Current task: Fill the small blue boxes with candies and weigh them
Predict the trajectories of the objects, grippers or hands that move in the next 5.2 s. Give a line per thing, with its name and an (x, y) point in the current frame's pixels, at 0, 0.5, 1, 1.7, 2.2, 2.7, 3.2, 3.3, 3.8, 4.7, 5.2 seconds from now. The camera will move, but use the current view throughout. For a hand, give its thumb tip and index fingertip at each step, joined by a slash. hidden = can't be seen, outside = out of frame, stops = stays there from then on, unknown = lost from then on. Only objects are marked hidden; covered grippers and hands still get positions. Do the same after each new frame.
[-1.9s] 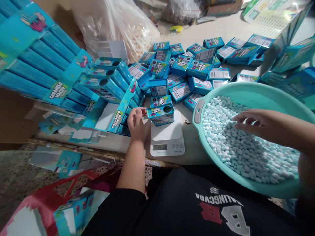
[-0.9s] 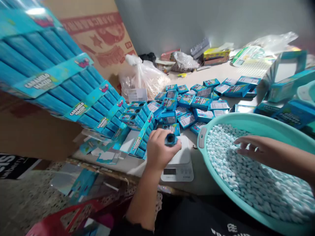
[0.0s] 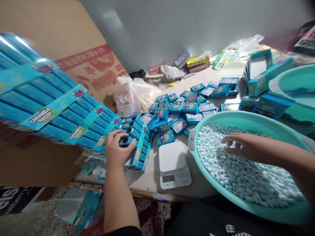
small blue candy box: hidden hidden hidden (159, 123) (162, 116) (226, 111) (220, 115) (220, 117) (225, 118) (229, 124) (230, 126)
left hand: (133, 138)/(127, 135) (141, 147)/(105, 142) (137, 150)/(104, 141) (167, 129)/(160, 117) (168, 121)/(154, 116) (222, 112)/(222, 105) (225, 119)/(219, 114) (227, 121)/(222, 118) (229, 126)/(229, 115) (231, 122)/(221, 111) (224, 124)/(221, 117)
right hand: (222, 148)/(220, 146) (223, 150)/(220, 146) (224, 149)/(221, 145) (223, 157)/(221, 150) (216, 155)/(216, 144) (229, 142)/(229, 129) (225, 133)/(225, 140) (223, 133)/(223, 139) (219, 135)/(215, 137) outside outside

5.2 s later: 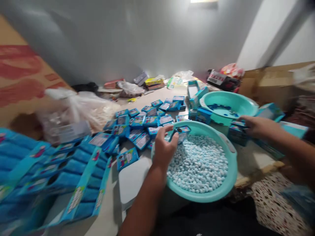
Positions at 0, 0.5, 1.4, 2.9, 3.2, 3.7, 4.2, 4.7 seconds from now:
small blue candy box: (239, 129) (180, 129) (126, 180) (128, 175) stops
small blue candy box: (237, 136) (179, 143) (95, 214) (103, 201) stops
left hand: (176, 134)/(173, 128) (181, 165)/(159, 137) (102, 216)/(82, 222) (83, 226)/outside (81, 229)/outside (80, 227)/(61, 230) (83, 229)/outside (99, 204)/(90, 206)
right hand: (245, 127)/(236, 122) (185, 138)/(171, 125) (136, 175)/(128, 174) (177, 154)/(177, 156) (173, 152)/(172, 152) (134, 159)/(135, 163) unknown

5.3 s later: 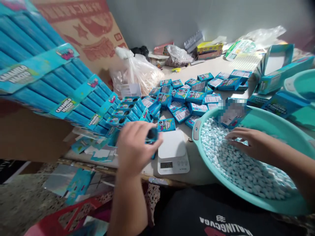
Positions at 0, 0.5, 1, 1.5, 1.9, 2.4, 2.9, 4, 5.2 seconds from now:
small blue candy box: (149, 134) (119, 131) (117, 130) (121, 129) stops
small blue candy box: (149, 146) (149, 146) (149, 146) (149, 146) (149, 142) (166, 137) (166, 137) (166, 137) (113, 143)
left hand: (161, 132)/(157, 127) (129, 130)/(111, 112) (130, 131)/(94, 114) (133, 140)/(113, 132) (150, 143)/(146, 131) (170, 140)/(161, 125) (153, 157)/(152, 155) (148, 157)/(147, 154) (117, 142)/(110, 133)
right hand: (228, 141)/(224, 142) (228, 141)/(224, 143) (228, 141)/(224, 142) (228, 142)/(224, 142) (228, 141)/(224, 141) (229, 148)/(224, 142) (232, 148)/(227, 143) (232, 137)/(231, 137) (231, 139)/(228, 137)

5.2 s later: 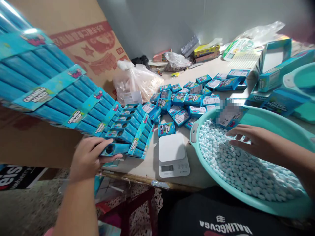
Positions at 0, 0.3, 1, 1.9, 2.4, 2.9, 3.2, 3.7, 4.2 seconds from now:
small blue candy box: (231, 116) (231, 116) (231, 116) (231, 116) (232, 115) (228, 118) (224, 115) (234, 126) (229, 129)
small blue candy box: (115, 149) (118, 145) (118, 141) stops
small blue candy box: (166, 129) (166, 129) (168, 126) (159, 135) (170, 117) (166, 123) stops
left hand: (119, 147)/(112, 140) (125, 143)/(114, 130) (178, 130)/(171, 121) (165, 134)/(165, 124) (180, 116)/(172, 111) (229, 123)/(219, 109) (229, 121)/(219, 112) (238, 138)/(237, 110) (238, 138)/(220, 113)
right hand: (228, 141)/(226, 139) (228, 140)/(226, 139) (230, 138)/(228, 138) (245, 117)/(244, 113) (234, 124)/(239, 111) (241, 124)/(242, 123) (238, 124)/(237, 122) (228, 175)/(224, 144) (232, 148)/(226, 136)

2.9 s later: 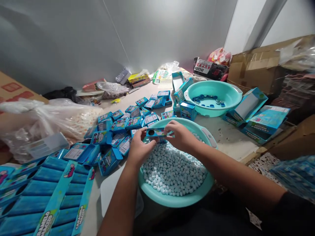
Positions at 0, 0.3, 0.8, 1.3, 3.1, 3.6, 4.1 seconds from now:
small blue candy box: (157, 134) (149, 135) (164, 139) (158, 145) stops
left hand: (159, 138)/(150, 129) (155, 138)/(144, 134) (168, 148)/(164, 124) (166, 149)/(150, 133) unknown
right hand: (166, 136)/(165, 135) (165, 137)/(166, 135) (168, 190)/(164, 157) (173, 156)/(167, 147) unknown

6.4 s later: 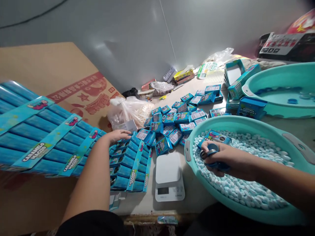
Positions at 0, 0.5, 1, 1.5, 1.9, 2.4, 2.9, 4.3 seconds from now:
handful of round blue caps: (215, 157) (217, 170) (214, 180) (212, 173) (214, 171) (218, 169) (217, 175) (221, 184)
round blue cap: hidden hidden (201, 173) (201, 167) (155, 156) hidden hidden hidden
left hand: (135, 138)/(132, 134) (222, 165)/(221, 152) (208, 177)/(217, 168) (204, 167)/(205, 165) (156, 156)/(159, 152) unknown
right hand: (203, 162)/(207, 153) (203, 178)/(204, 168) (208, 189)/(197, 179) (203, 183)/(203, 174) (203, 180)/(198, 171) (207, 176)/(200, 167) (209, 187)/(200, 176) (212, 197)/(200, 185)

